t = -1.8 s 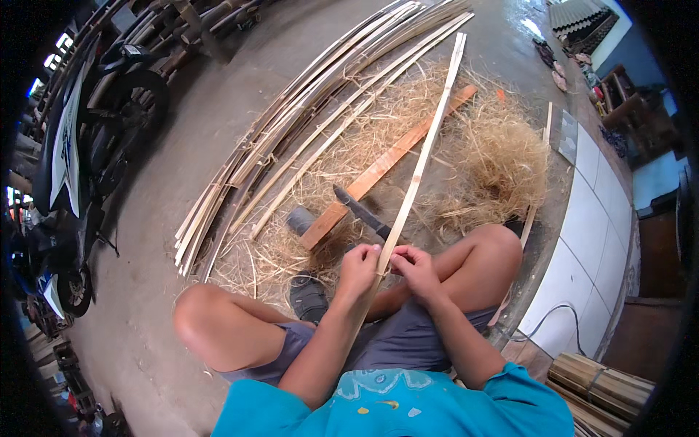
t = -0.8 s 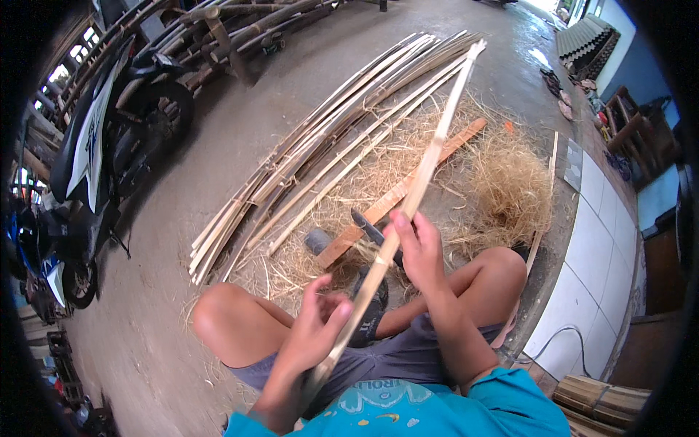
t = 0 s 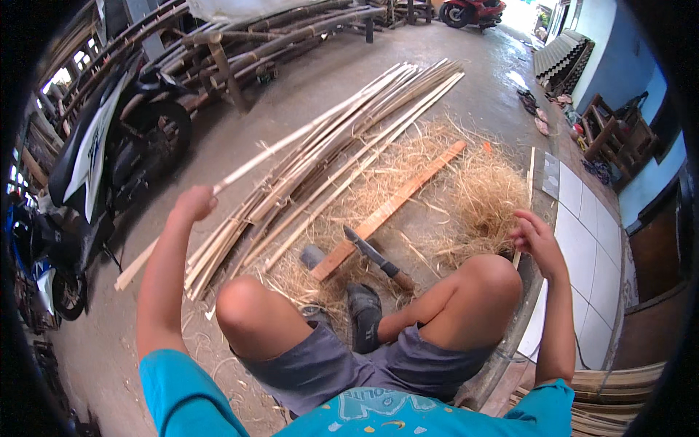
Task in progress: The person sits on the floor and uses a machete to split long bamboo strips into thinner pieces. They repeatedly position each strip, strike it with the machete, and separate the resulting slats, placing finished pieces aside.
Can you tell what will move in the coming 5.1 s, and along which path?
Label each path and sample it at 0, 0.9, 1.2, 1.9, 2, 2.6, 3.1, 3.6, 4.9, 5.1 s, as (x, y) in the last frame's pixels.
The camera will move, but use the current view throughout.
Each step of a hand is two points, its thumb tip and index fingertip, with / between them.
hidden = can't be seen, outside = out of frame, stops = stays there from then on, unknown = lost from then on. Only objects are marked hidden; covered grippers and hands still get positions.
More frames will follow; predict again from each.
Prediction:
tied bundle of bamboo slats: (257, 161) (313, 154) stops
machete with black handle: (377, 258) (373, 260) (377, 263) (419, 218) (412, 225) (424, 214) (414, 235) (391, 221) (352, 239) (349, 240)
long thin bamboo strip: (342, 167) (342, 167) (342, 167) (385, 203) (386, 204) (385, 210) (360, 184) (377, 178) (396, 220) (397, 220)
long thin bamboo strip: hidden hidden hidden (388, 212) (389, 212) (385, 217) (362, 194) (350, 205) stops
long thin bamboo strip: hidden hidden hidden (388, 211) (388, 211) (383, 224) (354, 208) stops
left hand: (216, 203)/(209, 195) (282, 232)/(274, 232) (284, 241)/(283, 235) (309, 268)/(307, 279) (308, 278)/(306, 290) (312, 286)/(309, 299) (297, 226)/(293, 226) (335, 206)/(333, 215) (399, 201)/(396, 203) (403, 201)/(399, 202)
right hand: (520, 221)/(512, 214) (387, 286)/(393, 271) (390, 288)/(396, 272) (418, 248)/(426, 239) (413, 249)/(418, 239) (420, 241)/(428, 234) (413, 255)/(414, 255) (390, 253)/(388, 248) (371, 284)/(372, 287) (362, 306)/(359, 304)

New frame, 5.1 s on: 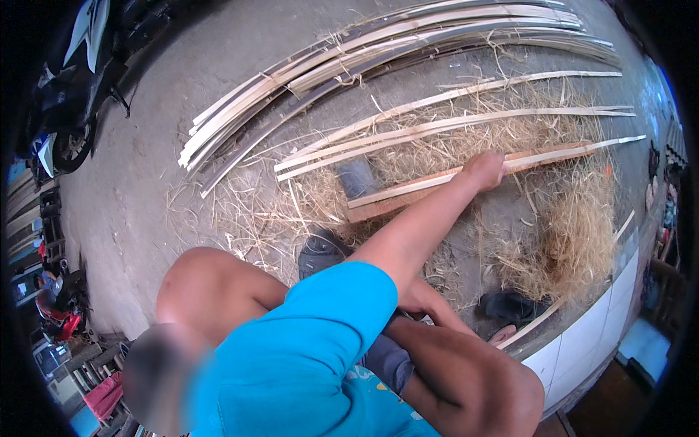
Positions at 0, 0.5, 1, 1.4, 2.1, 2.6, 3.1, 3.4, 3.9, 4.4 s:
machete with black handle: (417, 189) (406, 196) (380, 211) (382, 199) (438, 205) (417, 202) (489, 192) (531, 208) (434, 193) (540, 215)
long thin bamboo strip: (481, 172) (474, 169) (478, 170) (481, 171) (484, 167) (473, 161) (466, 168) (475, 173) (476, 159) (461, 173)
left hand: (506, 170)/(500, 165) (505, 169)/(497, 164) (500, 165)/(497, 165) (499, 165)/(497, 166) (453, 158)/(452, 158) (332, 214)/(332, 226) (321, 217)/(317, 221) (320, 222)/(313, 225) (337, 210)/(333, 224) (290, 226)/(284, 235)
right hand: (385, 279)/(383, 268) (402, 262)/(399, 252) (406, 253)/(405, 248) (394, 260)/(394, 247) (421, 245)/(429, 234) (433, 242)/(444, 222) (475, 228)/(479, 223) (499, 226)/(504, 220) (465, 220)/(472, 209) (516, 224)/(518, 222)

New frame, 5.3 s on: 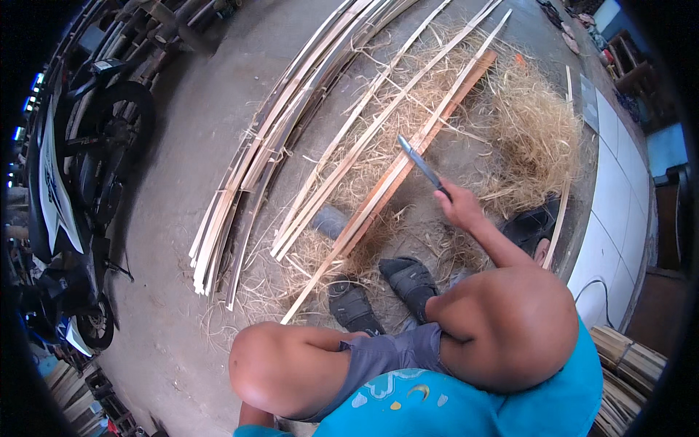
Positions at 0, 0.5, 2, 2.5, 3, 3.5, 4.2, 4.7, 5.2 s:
machete with black handle: (425, 169) (362, 236) (488, 133) (449, 149) (404, 189) (410, 163) (438, 149) (446, 151) (430, 159)
long thin bamboo strip: (388, 182) (391, 167) (394, 167) (395, 165) (398, 171) (380, 184) (373, 192) (382, 188) (377, 195)
left hand: (293, 311)/(288, 318) (307, 285)/(310, 299) (303, 288)/(301, 298) (313, 275)/(316, 294) (322, 274)/(323, 288) (308, 287)/(310, 305) (309, 293)/(307, 300) (322, 273)/(316, 280) (310, 285)/(314, 302)
right hand: (431, 202)/(432, 190) (427, 189)/(428, 178) (483, 154)/(487, 151) (440, 179)/(441, 174) (417, 214)/(417, 200) (432, 194)/(432, 183) (456, 179)/(459, 172) (458, 180)/(462, 171) (433, 193)/(435, 182)

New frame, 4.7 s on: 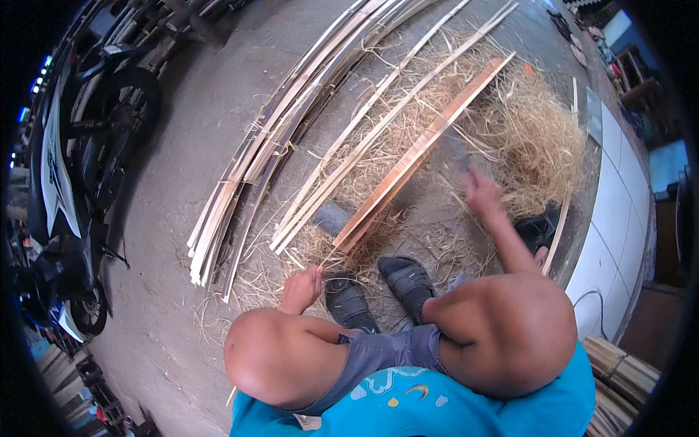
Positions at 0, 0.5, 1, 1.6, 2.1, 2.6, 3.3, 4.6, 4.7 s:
machete with black handle: (460, 155) (444, 162) (358, 233) (430, 165) (409, 183) (396, 206) (448, 150) (363, 256) (362, 245)
long thin bamboo strip: (393, 186) (388, 193) (378, 202) (378, 205) (372, 212) (368, 217) (360, 229) (345, 244) (349, 241)
left hand: (325, 266)/(319, 272) (312, 277)/(314, 295) (328, 268)/(324, 268) (330, 266)/(330, 279) (332, 259)/(333, 279) (321, 272)/(322, 289) (331, 266)/(333, 284) (333, 264)/(327, 271) (333, 263)/(327, 269)
right hand: (470, 185)/(474, 176) (444, 196)/(447, 184) (407, 242)/(404, 226) (438, 202)/(440, 194) (423, 220)/(423, 206) (434, 209)/(434, 195) (461, 177)/(462, 169) (413, 245)/(411, 229) (413, 246)/(410, 231)

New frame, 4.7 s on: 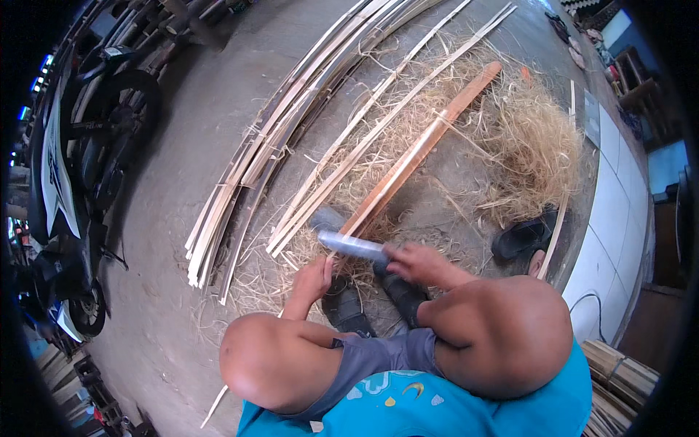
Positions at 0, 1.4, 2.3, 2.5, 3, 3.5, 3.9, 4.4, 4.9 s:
machete with black handle: (358, 247) (407, 186) (469, 141) (371, 224) (448, 162) (411, 186) (381, 215) (441, 159) (441, 133)
long thin bamboo strip: (345, 243) (330, 266) (341, 258) (332, 263) (327, 264) (331, 269) (322, 274) (278, 316) (278, 316)
long thin bamboo strip: (370, 134) (370, 134) (370, 134) (370, 134) (370, 134) (370, 134) (370, 134) (370, 134) (386, 110)
left hand: (329, 264)/(324, 270) (324, 272)/(322, 282) (330, 267)/(330, 284) (319, 275)/(321, 293) (321, 269)/(320, 278) (334, 257)/(336, 274) (325, 259)/(328, 280) (254, 296)/(253, 293) (334, 154)/(329, 148)
right hand: (409, 248)/(405, 233) (425, 216)/(426, 202) (465, 176)/(471, 166) (414, 233)/(414, 216) (449, 200)/(450, 187) (431, 220)/(431, 206) (418, 226)/(419, 211) (428, 177)/(438, 181) (422, 143)/(430, 144)

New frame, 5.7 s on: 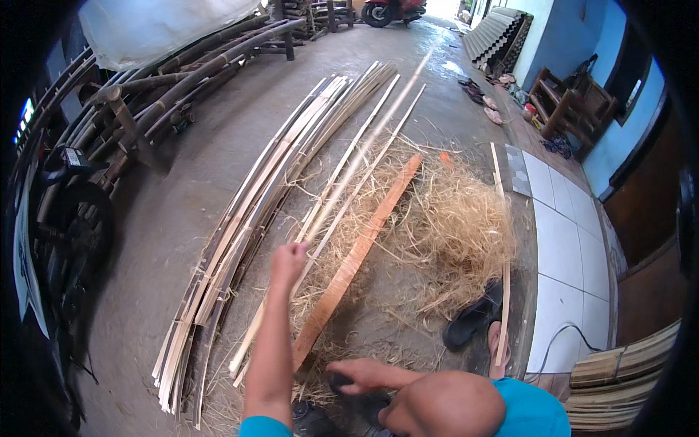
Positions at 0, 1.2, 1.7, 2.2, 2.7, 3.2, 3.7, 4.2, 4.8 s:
machete with black handle: (336, 380) (309, 399) (304, 397) (299, 394) (361, 306) (317, 341) (397, 266) (352, 292) (379, 263)
long thin bamboo strip: (325, 213) (337, 279) (337, 279) (340, 279) (337, 284) (340, 271) (348, 285) (336, 286) (327, 300)
left hand: (305, 245)/(304, 250) (353, 261)/(346, 262) (351, 260)/(343, 258) (351, 262)/(351, 262) (267, 370)/(259, 374) (284, 381)/(290, 387) (281, 391)/(280, 392) (285, 375)/(290, 382) (269, 396)/(275, 403)
right hand: (343, 388)/(332, 371) (343, 383)/(336, 376) (346, 393)/(344, 388) (341, 394)/(334, 384) (374, 340)/(370, 318) (373, 301)/(374, 291) (397, 298)/(398, 289) (366, 326)/(365, 313) (383, 294)/(387, 285)

